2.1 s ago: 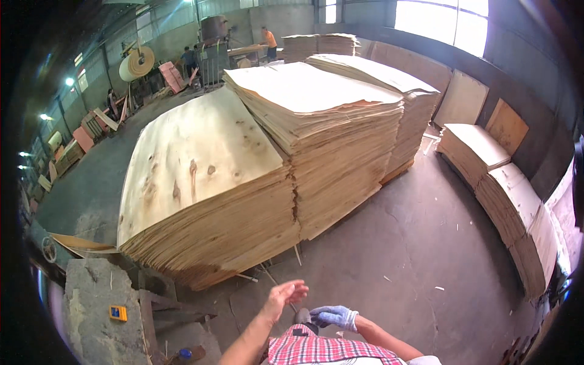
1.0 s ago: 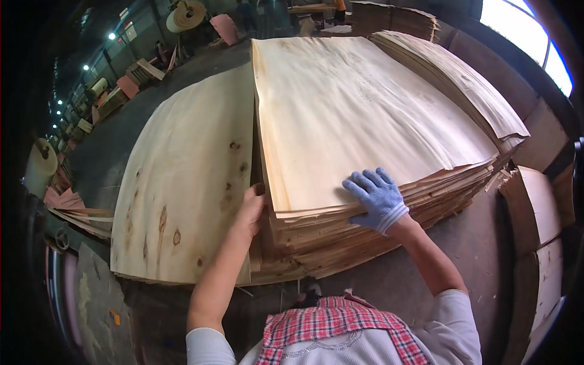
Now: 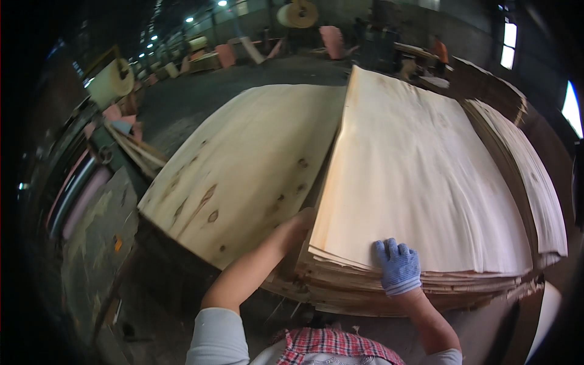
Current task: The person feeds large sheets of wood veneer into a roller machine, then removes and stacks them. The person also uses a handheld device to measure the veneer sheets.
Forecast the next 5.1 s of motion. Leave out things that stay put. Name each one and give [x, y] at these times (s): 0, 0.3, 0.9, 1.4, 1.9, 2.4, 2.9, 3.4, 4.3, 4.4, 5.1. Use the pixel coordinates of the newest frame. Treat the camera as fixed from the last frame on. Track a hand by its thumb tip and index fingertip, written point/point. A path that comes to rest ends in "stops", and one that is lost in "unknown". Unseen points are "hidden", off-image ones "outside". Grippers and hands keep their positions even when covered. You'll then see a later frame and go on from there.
bundle of pale veneer sheets with an orange edge: [415, 169] [412, 201] outside outside [447, 305] [429, 310] [466, 316] [473, 307] outside outside outside
left hand: [321, 214]/[337, 213] [329, 249]/[347, 245] outside outside outside outside outside outside unknown
right hand: [387, 262]/[383, 243] [409, 298]/[407, 281] outside outside outside [505, 325]/[506, 315] [520, 325]/[520, 312] [516, 320]/[517, 308] outside outside [206, 355]/[206, 345]

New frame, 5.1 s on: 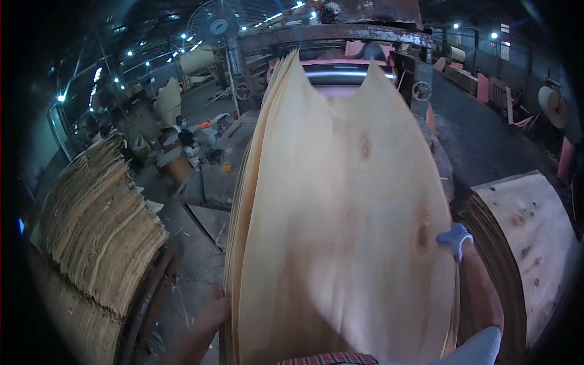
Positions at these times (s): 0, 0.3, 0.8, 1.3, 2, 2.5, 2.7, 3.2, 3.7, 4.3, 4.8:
bundle of pale veneer sheets with an orange edge: [338, 228] [314, 194] [328, 160] [315, 153] [290, 169] stops
yellow handheld moisture meter: [417, 190] [417, 190] [417, 190] [415, 182] [295, 160] [214, 181] [214, 184] [216, 170] [216, 170] hidden hidden
small yellow utility knife: [227, 168] [227, 168] [227, 168] [227, 168] [210, 182] [198, 192] [200, 191] [200, 167] [200, 167] hidden hidden
left hand: [230, 300]/[231, 298] [217, 260]/[221, 263] [214, 182]/[213, 183] [216, 213]/[214, 216] [246, 191]/[248, 184] [206, 199]/[204, 196] [208, 198]/[205, 195] [208, 190]/[208, 185] [261, 215]/[266, 206] [332, 230]/[340, 225] [498, 311]/[498, 316]
right hand: [438, 240]/[440, 235] [418, 221]/[422, 219] [425, 190]/[432, 195] [429, 209]/[438, 202] [332, 186]/[338, 168] [223, 192]/[232, 187] [224, 198]/[230, 190] [242, 191]/[244, 191] [260, 215]/[262, 219] [337, 279]/[341, 276] [457, 364]/[465, 359]

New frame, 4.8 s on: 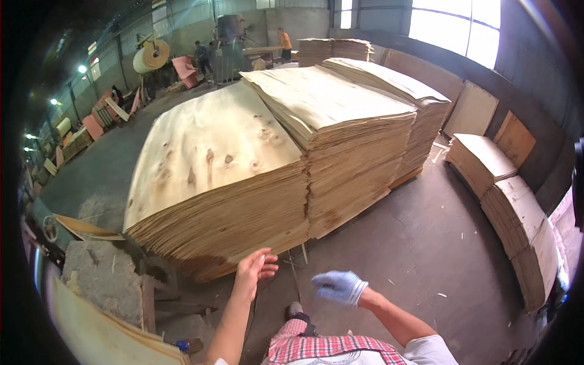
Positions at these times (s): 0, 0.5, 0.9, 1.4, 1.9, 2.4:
left hand: [261, 257]/[269, 251] [312, 141]/[313, 139] [316, 139]/[305, 133] [300, 112]/[295, 117] [305, 122]/[313, 126] [307, 114]/[306, 125]
right hand: [320, 293]/[315, 281] [357, 151]/[356, 134] [356, 142]/[346, 128] [364, 120]/[364, 106] [359, 139]/[352, 123] [369, 133]/[366, 120]

